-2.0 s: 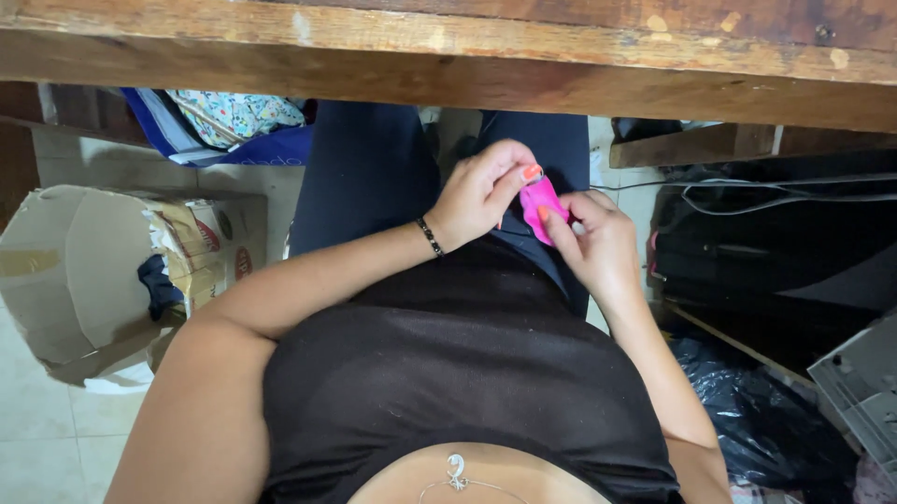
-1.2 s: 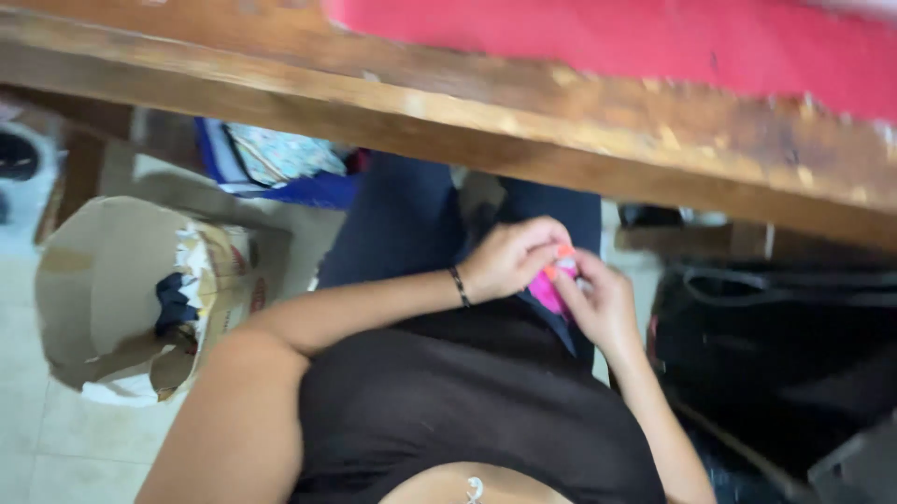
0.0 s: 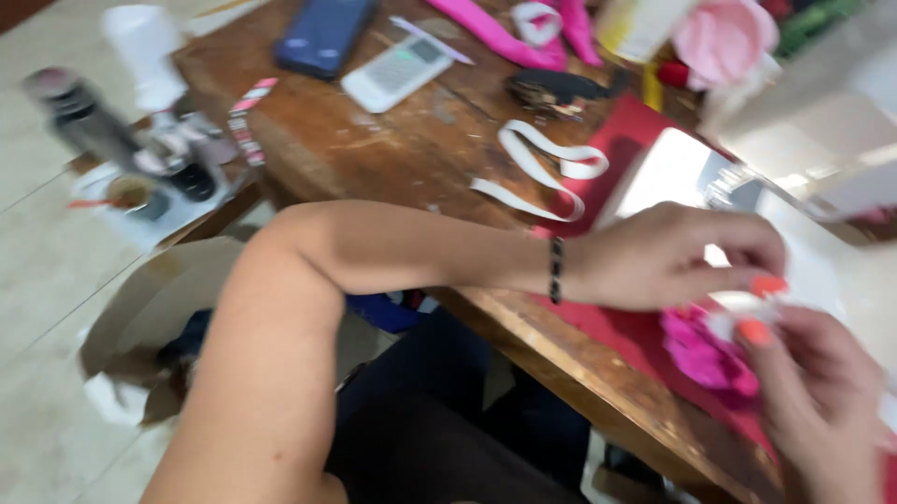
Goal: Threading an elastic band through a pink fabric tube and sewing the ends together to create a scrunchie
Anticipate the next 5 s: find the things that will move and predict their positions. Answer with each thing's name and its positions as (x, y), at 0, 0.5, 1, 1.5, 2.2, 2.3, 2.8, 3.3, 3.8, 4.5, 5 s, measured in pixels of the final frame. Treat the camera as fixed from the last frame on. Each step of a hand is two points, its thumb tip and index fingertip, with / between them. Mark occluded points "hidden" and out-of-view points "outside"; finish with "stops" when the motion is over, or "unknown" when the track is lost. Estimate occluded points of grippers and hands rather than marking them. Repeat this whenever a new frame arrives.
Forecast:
pink fabric tube with white elastic: (708, 351) (729, 340) (719, 358) (703, 377) (686, 383) (690, 382) (731, 374) (704, 377) (752, 376) (767, 376) (759, 405)
metal safety pin: hidden hidden hidden (743, 371) (731, 374) (734, 375) (744, 351) (714, 383) (868, 424) (816, 311) (816, 311)
left hand: (764, 284)/(781, 276) (777, 284)/(794, 289) (749, 334)/(757, 337) (731, 343)/(731, 356) (713, 350)/(715, 360) (720, 349)/(722, 361) (727, 343)/(724, 352) (706, 348)/(728, 358) (721, 341)/(731, 355) (735, 332)/(740, 336) (733, 315)/(732, 315)
right hand: (751, 331)/(759, 314) (767, 314)/(764, 310) (750, 352)/(763, 350) (732, 360)/(739, 359) (714, 363)/(718, 361) (719, 362)/(727, 355) (796, 389)/(779, 380) (739, 366)/(730, 389) outside/(872, 420) (802, 403)/(812, 378) outside

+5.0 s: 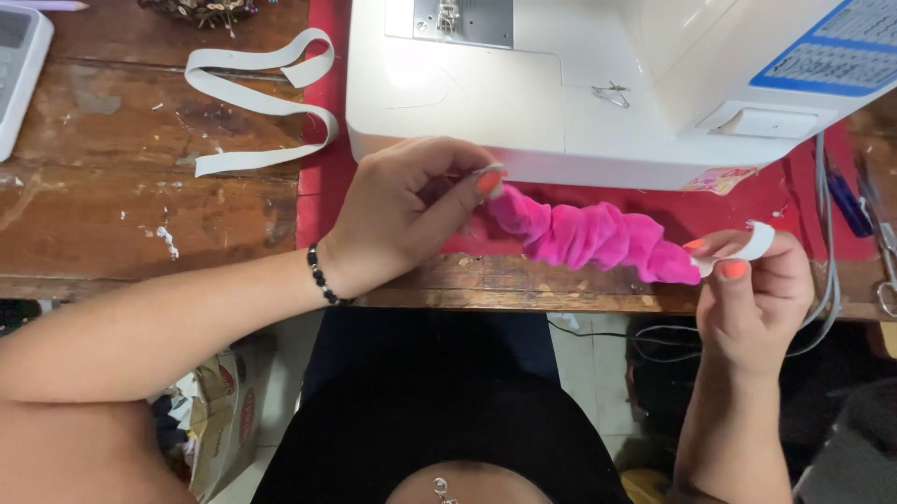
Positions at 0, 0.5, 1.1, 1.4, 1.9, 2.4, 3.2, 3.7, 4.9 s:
pink fabric tube with white elastic: (591, 235) (544, 272) (551, 259) (525, 258) (476, 266) (511, 248) (538, 266) (509, 243) (535, 248)
left hand: (494, 179)/(503, 173) (468, 204)/(463, 203) (472, 202)/(477, 203) (458, 202)/(458, 198) (466, 203)/(456, 203) (450, 177)/(440, 184) (492, 200)/(500, 194) (506, 165)/(490, 165) (534, 170)/(520, 175)
right hand: (731, 260)/(735, 252) (645, 384)/(632, 374) (610, 322)/(606, 320) (590, 335)/(588, 326) (522, 323)/(526, 314) (614, 291)/(612, 282) (598, 349)/(581, 341) (514, 313)/(525, 319) (570, 237)/(554, 247)

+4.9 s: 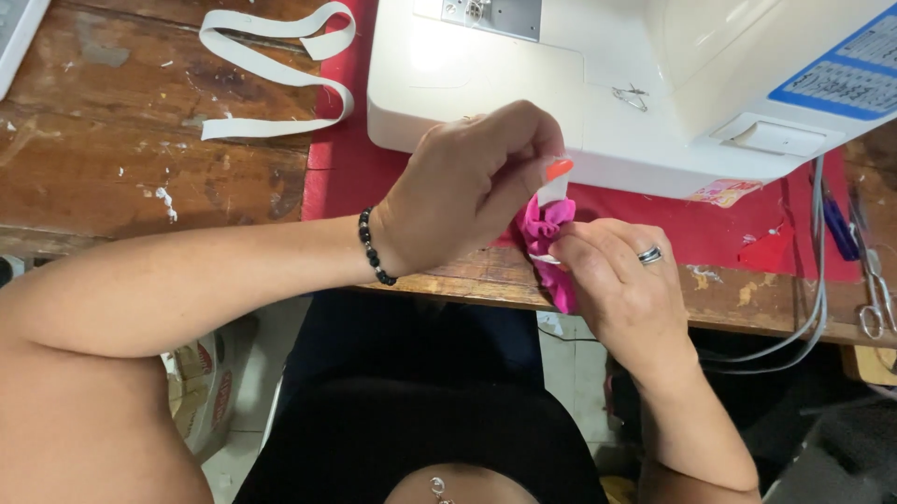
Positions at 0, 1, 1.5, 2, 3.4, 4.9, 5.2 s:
pink fabric tube with white elastic: (547, 241) (572, 262) (586, 265) (562, 283) (515, 281) (551, 271) (552, 266)
left hand: (559, 160)/(543, 164) (569, 205)/(594, 190) (594, 230)/(598, 195) (591, 224)/(598, 236) (513, 244)/(507, 264) (542, 253)/(515, 271) (546, 247)/(515, 271)
right hand: (579, 235)/(563, 243) (589, 230)/(598, 229) (596, 226)/(604, 219) (607, 227)/(617, 219) (556, 255)/(573, 259) (571, 276)/(565, 259) (561, 275)/(562, 261)

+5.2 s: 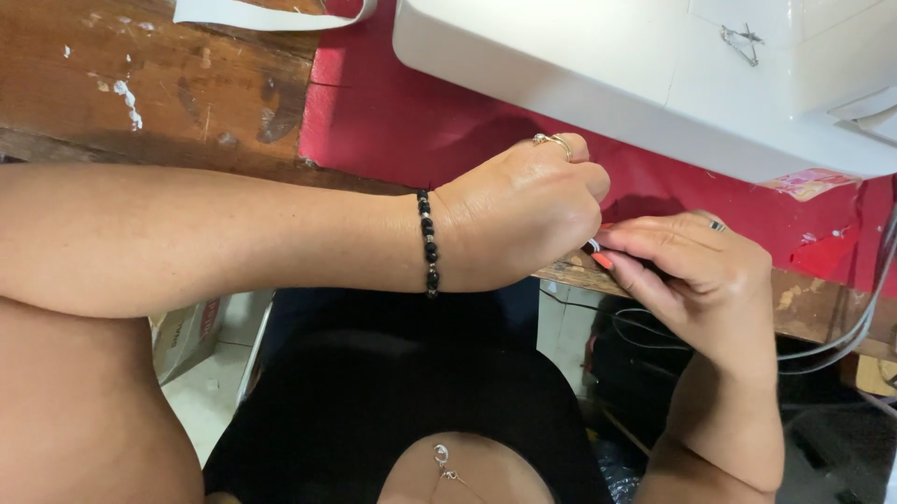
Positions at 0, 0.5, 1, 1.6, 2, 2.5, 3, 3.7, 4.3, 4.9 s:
pink fabric tube with white elastic: (591, 246) (589, 250) (586, 250) (594, 241) (599, 241) (550, 264) (535, 252) outside outside outside
left hand: (587, 222)/(547, 245) (571, 213)/(548, 245) (599, 246)/(550, 245) (569, 215)/(548, 236) (606, 289)/(561, 236) (572, 240)/(557, 233) (578, 223)/(555, 233) outside outside outside
right hand: (599, 258)/(605, 243) (597, 256)/(605, 239) (595, 233)/(604, 233) (605, 237)/(603, 241) (572, 270)/(609, 234) (595, 239)/(605, 237) (603, 244)/(610, 245) (483, 94)/outside outside outside

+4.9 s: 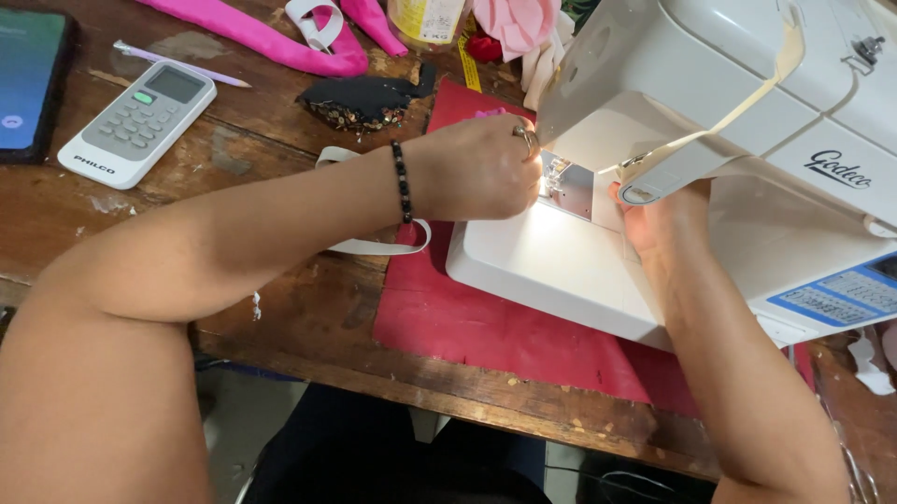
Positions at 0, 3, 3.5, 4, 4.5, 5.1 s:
left hand: (513, 151)/(499, 183) (491, 147)/(477, 181) (498, 152)/(484, 182) (497, 146)/(489, 178) (501, 156)/(490, 188) (501, 160)/(486, 189)

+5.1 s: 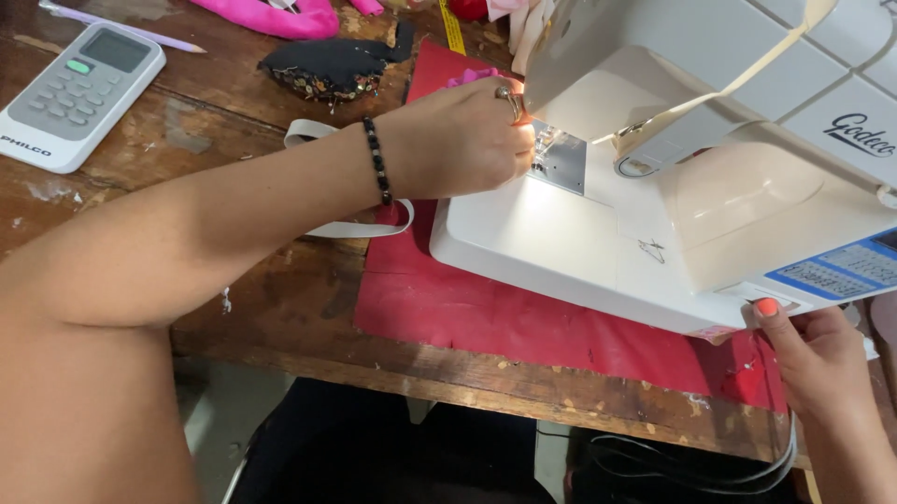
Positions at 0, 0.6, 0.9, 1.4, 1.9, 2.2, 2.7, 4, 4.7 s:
left hand: (495, 126)/(480, 158) (507, 133)/(495, 158) (506, 133)/(495, 159) (510, 134)/(499, 156) (498, 125)/(501, 147) (500, 124)/(496, 144) (494, 119)/(480, 145) (498, 124)/(486, 153) (504, 130)/(483, 162)
right hand: (755, 296)/(744, 313) (753, 297)/(744, 310) (752, 295)/(753, 313) (754, 328)/(763, 292) (747, 321)/(768, 304) (744, 324)/(766, 304) (745, 324)/(765, 298) (767, 300)/(770, 310) (782, 313)/(765, 296)

